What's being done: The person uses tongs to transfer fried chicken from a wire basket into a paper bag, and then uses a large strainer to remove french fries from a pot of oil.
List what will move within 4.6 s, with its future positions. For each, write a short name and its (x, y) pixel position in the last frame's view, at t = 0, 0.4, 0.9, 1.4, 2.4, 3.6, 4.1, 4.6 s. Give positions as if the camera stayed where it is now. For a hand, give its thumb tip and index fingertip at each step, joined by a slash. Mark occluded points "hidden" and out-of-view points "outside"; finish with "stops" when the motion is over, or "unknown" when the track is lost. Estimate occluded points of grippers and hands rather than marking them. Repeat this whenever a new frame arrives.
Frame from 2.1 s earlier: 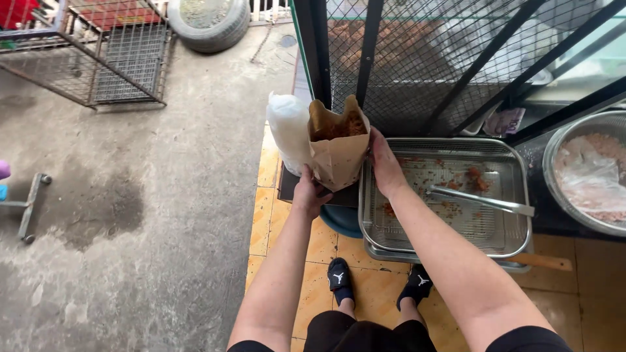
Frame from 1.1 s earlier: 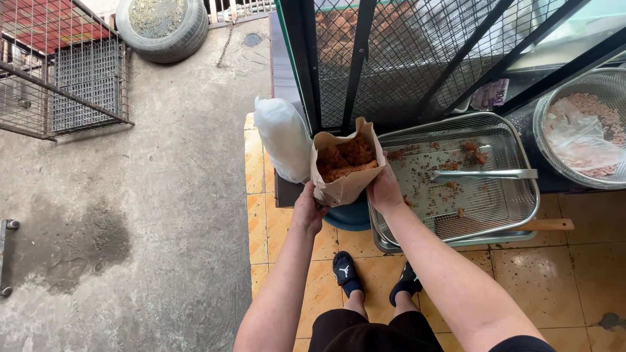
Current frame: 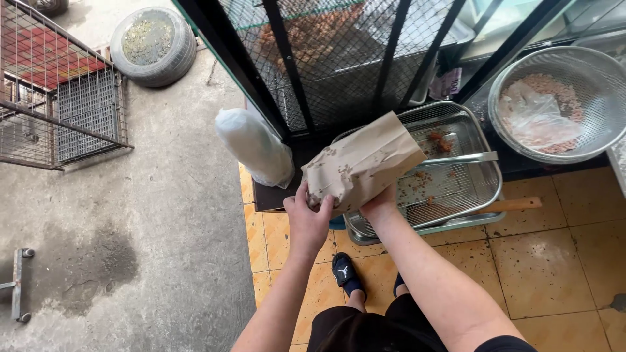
brown paper bag: (362, 163) (379, 162) (391, 161) (402, 152) (371, 169) (466, 147) (468, 142) (440, 154)
rectangular wire basket: (425, 168) (425, 168) (425, 168) (425, 168) (425, 168) (407, 164) (402, 167) (399, 166)
left hand: (330, 197)/(304, 183) (366, 185)/(351, 172) (366, 173)/(361, 170) (355, 167)/(351, 165) (337, 169)/(339, 171) (340, 196)/(337, 199) (337, 199)/(336, 203) (335, 201)/(335, 206)
right hand: (393, 163)/(367, 153) (406, 172)/(375, 163) (398, 170)/(376, 181) (362, 186)/(360, 163) (394, 143)/(395, 143) (512, 85)/(508, 91) (523, 87)/(523, 77) (470, 123)/(466, 106)

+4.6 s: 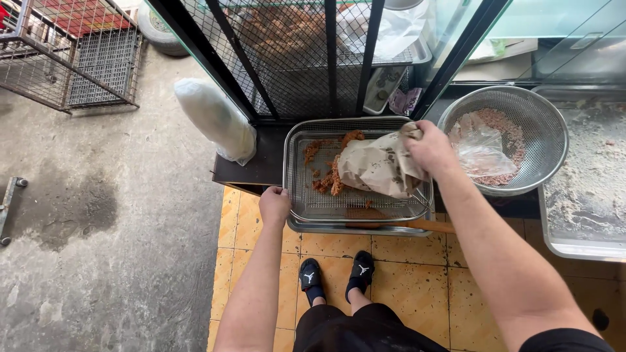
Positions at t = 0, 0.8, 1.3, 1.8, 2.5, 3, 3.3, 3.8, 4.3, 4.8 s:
brown paper bag: (381, 164) (467, 132) (431, 156) (312, 178) (226, 181) (251, 160) (258, 150) (272, 155) (263, 161) (263, 151)
metal tongs: (421, 198) (421, 198) (421, 198) (402, 191) (386, 185) (423, 197) (411, 197) (407, 184) (399, 181) (410, 185)
left hand: (286, 189)/(286, 194) (283, 189)/(279, 190) (281, 166)/(275, 158) (266, 171)/(268, 164) (200, 174)/(199, 176) (226, 154)/(222, 156) (235, 146)/(233, 147) (249, 149)/(245, 156) (238, 152)/(236, 154) (236, 139)/(233, 143)
right hand: (410, 140)/(413, 125) (525, 96)/(524, 77) (493, 152)/(479, 148) (402, 168)/(366, 160) (413, 202)/(412, 196) (455, 218)/(460, 209) (439, 226)/(443, 208) (422, 211)/(427, 195) (423, 209)/(429, 195) (442, 205)/(445, 196)

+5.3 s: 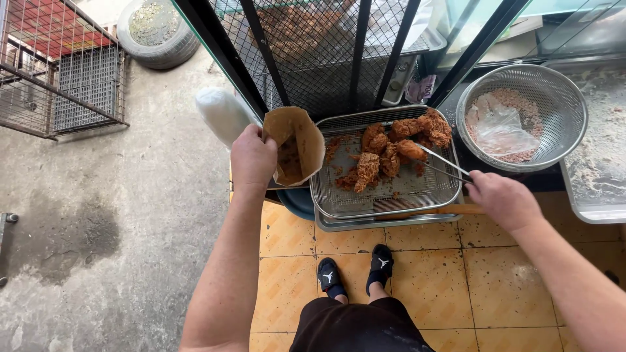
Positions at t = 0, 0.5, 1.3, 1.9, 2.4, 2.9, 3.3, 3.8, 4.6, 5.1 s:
metal tongs: (443, 164) (448, 140) (303, 149) (399, 171) (380, 197) (398, 175) (314, 149) (374, 141) (384, 178) (383, 178)
large fried chicken piece: (410, 151) (407, 118) (292, 163) (285, 160) (281, 160) (285, 158) hidden hidden hidden hidden
fried chicken drumstick: (367, 170) (367, 170) (367, 170) (367, 170) (362, 168) (351, 147) (287, 153) (291, 149) stops
fried chicken piece: (375, 139) (375, 139) (375, 139) (375, 139) (375, 139) (375, 139) (375, 139) (375, 139) (346, 171) (344, 171)
right hand: (471, 187)/(479, 182) (485, 175)/(477, 173) (319, 155)/(325, 157) (436, 190)/(433, 198) (404, 214)/(399, 221) (441, 192)/(444, 202) (341, 138)/(354, 145) (401, 157)/(408, 156) (413, 200)/(414, 186) (409, 193)/(412, 190)

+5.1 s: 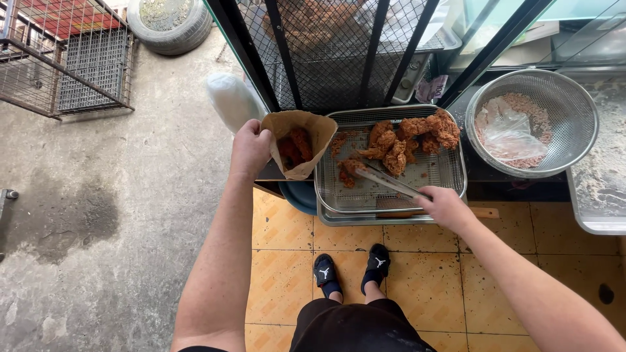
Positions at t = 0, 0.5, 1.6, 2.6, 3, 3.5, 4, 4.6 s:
metal tongs: (389, 180) (382, 140) (420, 184) (341, 143) (367, 121) (413, 172) (381, 143) (437, 137)
fried chicken piece: (350, 170) (315, 123) hidden hidden hidden hidden hidden hidden
fried chicken piece: (395, 158) (395, 158) (391, 162) (298, 125) (294, 143) hidden hidden hidden
left hand: (269, 132)/(271, 133) (269, 129)/(269, 130) (269, 128)/(269, 131) (272, 122)/(272, 126) (262, 117)/(267, 117) (261, 119)/(265, 121) (265, 123)/(269, 123) (268, 122)/(270, 124)
right hand: (416, 196)/(419, 194) (429, 157)/(433, 168) (441, 202)/(448, 202) (371, 155)/(373, 150) (401, 146)/(402, 149) (430, 192)/(435, 192) (402, 140)/(412, 139) (490, 149)/(482, 151)

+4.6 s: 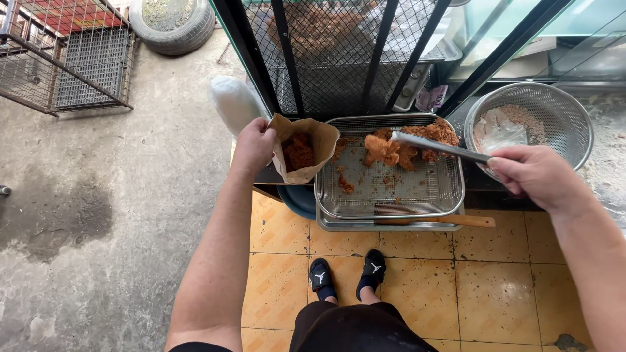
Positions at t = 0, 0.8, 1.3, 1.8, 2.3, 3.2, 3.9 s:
metal tongs: (440, 148) (347, 130) (411, 171) (384, 169) (409, 182) (429, 156) (417, 179)
fried chicken wing: (381, 150) (305, 140) (303, 138) hidden hidden hidden hidden
fried chicken drumstick: (383, 134) (383, 134) (383, 134) (376, 141) (367, 149) hidden hidden
right hand: (493, 162)/(485, 163) (383, 138)/(383, 139) (437, 198)/(434, 201) (396, 184)/(401, 190) (453, 198)/(447, 203) (457, 179)/(460, 178) (441, 198)/(436, 201)

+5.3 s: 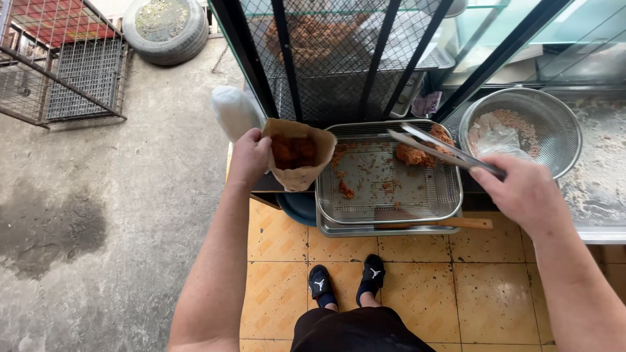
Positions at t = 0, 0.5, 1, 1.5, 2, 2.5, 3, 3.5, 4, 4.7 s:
metal tongs: (445, 151) (441, 164) (444, 167) (425, 175) (442, 166) (459, 147) (385, 117) (337, 155) (490, 161) (479, 173)
fried chicken piece: (412, 154) (417, 149) (417, 149) (409, 155) (414, 148) (409, 145) (308, 132) (308, 158) (315, 163) (317, 162)
right hand: (471, 171)/(475, 168) (459, 185)/(471, 179) (463, 189)/(472, 183) (449, 198)/(452, 186) (462, 184)/(468, 176) (490, 156)/(491, 151) (428, 120)/(430, 111) (355, 163)/(366, 151) (510, 180)/(522, 174) (502, 201)/(512, 190)

